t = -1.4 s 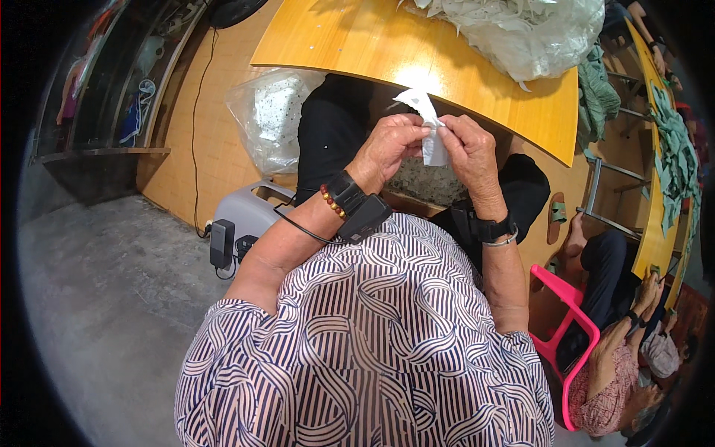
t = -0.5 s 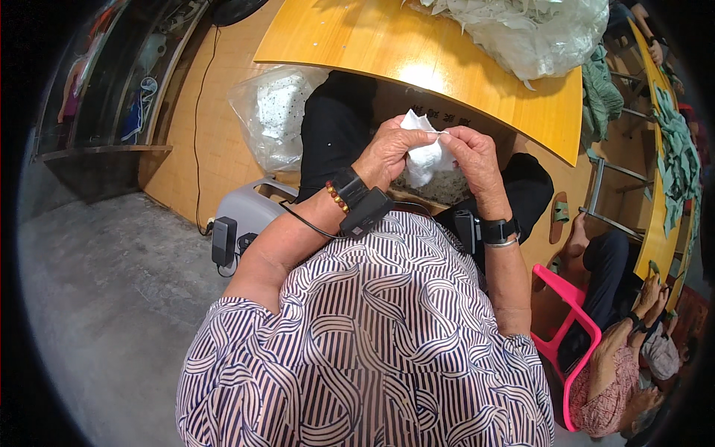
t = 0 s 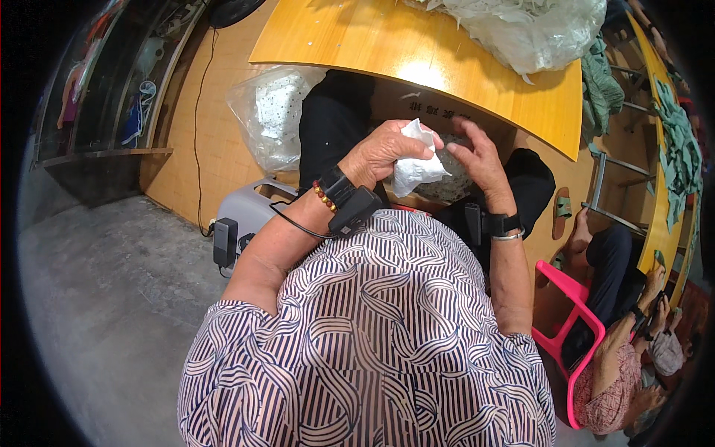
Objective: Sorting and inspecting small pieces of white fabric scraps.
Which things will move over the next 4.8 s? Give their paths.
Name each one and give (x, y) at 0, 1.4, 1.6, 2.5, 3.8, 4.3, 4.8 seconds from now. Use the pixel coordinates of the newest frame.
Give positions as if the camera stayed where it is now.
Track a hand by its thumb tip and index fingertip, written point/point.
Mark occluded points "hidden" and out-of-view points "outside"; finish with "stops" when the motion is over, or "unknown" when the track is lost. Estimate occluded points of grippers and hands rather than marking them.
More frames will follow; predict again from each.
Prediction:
white fabric piece: (418, 160) (385, 139) (393, 130) (410, 117) (319, 105) hidden hidden
left hand: (430, 151)/(436, 141) (402, 138)/(405, 106) (410, 139)/(411, 100) (398, 115)/(415, 115) (307, 111)/(317, 85) (288, 127)/(292, 128) (270, 114)/(276, 105)
right hand: (451, 147)/(457, 121) (431, 138)/(432, 125) (414, 130)/(411, 128) (396, 139)/(398, 132) (427, 131)/(419, 117) (476, 40)/(476, 31) outside

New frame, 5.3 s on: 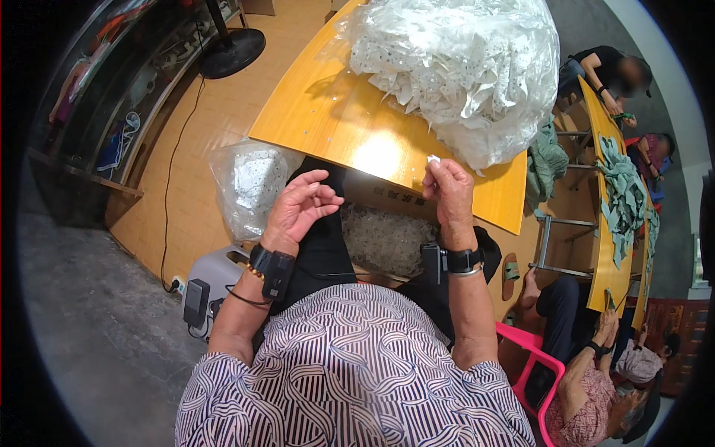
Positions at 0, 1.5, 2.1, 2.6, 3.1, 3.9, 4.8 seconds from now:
small white fabric snippet: (433, 161) (398, 141) stops
white fabric piece: hidden (409, 211) (412, 218) (386, 235) (372, 224) (312, 195) hidden
left hand: (313, 185)/(324, 174) (387, 194)/(404, 202) (383, 238)/(391, 229) (398, 245)/(407, 205) (380, 213)/(388, 213) (311, 186)/(317, 175) (277, 177)/(281, 167)
right hand: (436, 162)/(431, 173) (425, 228)/(416, 221) (440, 205)/(433, 200) (396, 218)/(390, 221) (398, 230)/(386, 223) (399, 239)/(400, 224) (450, 117)/(447, 122)

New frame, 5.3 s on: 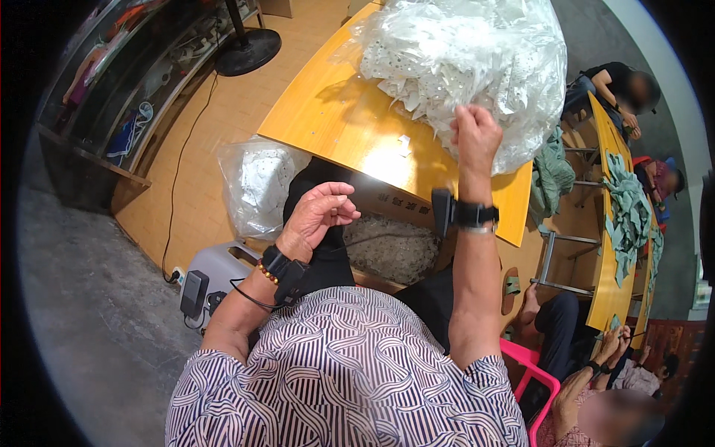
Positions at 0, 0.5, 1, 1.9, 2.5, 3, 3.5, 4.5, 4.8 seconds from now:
white dotted fabric piece: hidden (425, 181) (393, 203) (383, 231) (389, 216) (386, 215) (378, 210) (371, 255) (366, 249)
left hand: (340, 196)/(349, 189) (382, 199)/(388, 198) (396, 196)/(402, 188) (391, 222)/(404, 218) (386, 192)/(401, 191) (372, 184)/(387, 184) (360, 197)/(372, 183) (390, 240)/(396, 239) (378, 223)/(386, 226)
right hand: (459, 108)/(458, 110) (426, 206)/(426, 209) (400, 259)/(405, 253) (405, 229)/(409, 222) (412, 213)/(404, 201) (419, 200)/(404, 193) (412, 214)/(407, 208) (399, 223)/(395, 219) (401, 228)/(404, 217)

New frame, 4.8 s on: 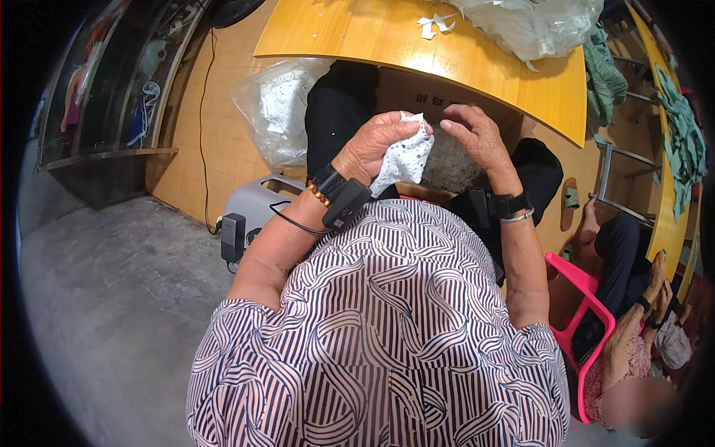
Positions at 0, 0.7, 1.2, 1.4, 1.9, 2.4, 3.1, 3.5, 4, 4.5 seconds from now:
small white fabric snippet: (426, 28) (426, 28) (437, 34) (443, 87) hidden hidden hidden hidden hidden hidden
white dotted fabric piece: (407, 154) (369, 138) (287, 110) hidden hidden hidden hidden hidden hidden hidden
white dotted fabric piece: hidden hidden hidden hidden hidden hidden (498, 91) (473, 143) (449, 131) (437, 148)
left hand: (416, 123)/(427, 126) (374, 127)/(377, 120) (280, 99)/(284, 101) (277, 110)/(275, 113) (290, 74)/(294, 67) (373, 86)/(381, 79) (427, 101)/(435, 98) (443, 111)/(451, 119) (431, 112)/(436, 105) (411, 159)/(413, 142)
right hand: (445, 130)/(447, 117) (423, 122)/(421, 121) (448, 45)/(454, 43) (453, 116)/(451, 114) (473, 44)/(476, 46) outside (515, 84)/(512, 90) (486, 140)/(478, 135) (479, 130)/(462, 120) (472, 146)/(459, 124)

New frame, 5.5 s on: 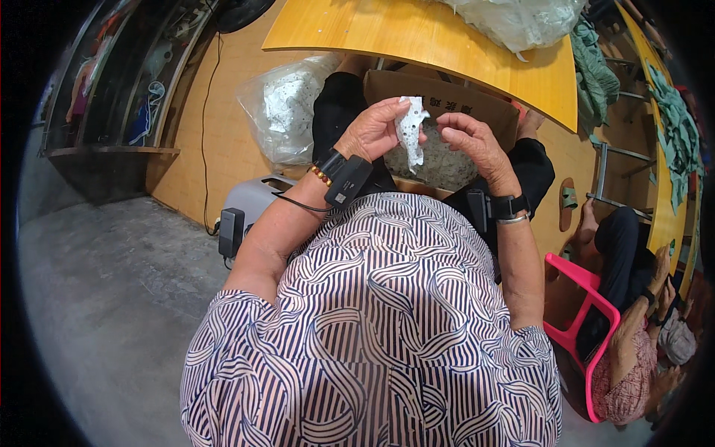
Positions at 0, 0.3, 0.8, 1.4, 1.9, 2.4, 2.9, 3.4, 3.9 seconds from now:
white dotted fabric piece: (411, 130) (412, 141) (399, 144) (406, 118) (413, 120) (406, 114) (413, 109) (411, 123) (424, 136)
left hand: (405, 103)/(418, 103) (410, 110)/(424, 114) (409, 123)/(417, 119) (396, 95)/(409, 93) (392, 106)/(398, 103) (388, 103)/(399, 97) (384, 100)/(395, 91) (382, 100)/(397, 96) (414, 125)/(423, 114)
right hand: (445, 135)/(440, 120) (428, 140)/(422, 132) (440, 138)/(447, 135) (428, 139)/(430, 133) (433, 122)/(434, 122) (430, 114)/(434, 101) (418, 140)/(426, 134) (448, 116)/(449, 112) (445, 118)/(439, 118)

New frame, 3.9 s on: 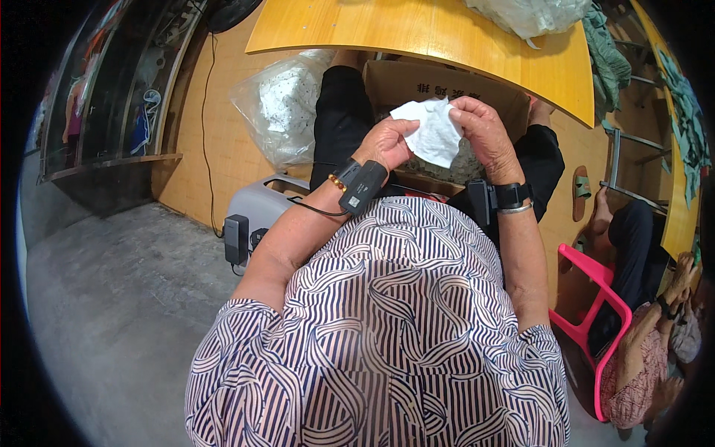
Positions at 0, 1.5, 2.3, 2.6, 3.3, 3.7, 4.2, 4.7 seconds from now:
white dotted fabric piece: hidden hidden (504, 19) (493, 30) (447, 100) (461, 112) (470, 110) (473, 113)
left hand: (420, 119)/(429, 107) (297, 97)/(304, 90) (393, 81)/(410, 75) (425, 63)/(439, 60) (444, 82)/(447, 67) (442, 94)/(448, 78) (427, 103)/(428, 87) (426, 94)/(444, 99)
right hand: (454, 112)/(447, 112) (534, 27)/(527, 22) (505, 39)/(507, 33) (494, 68)/(494, 60) (467, 152)/(463, 145) (490, 96)/(483, 90) (503, 93)/(495, 86) (473, 85)/(468, 84)

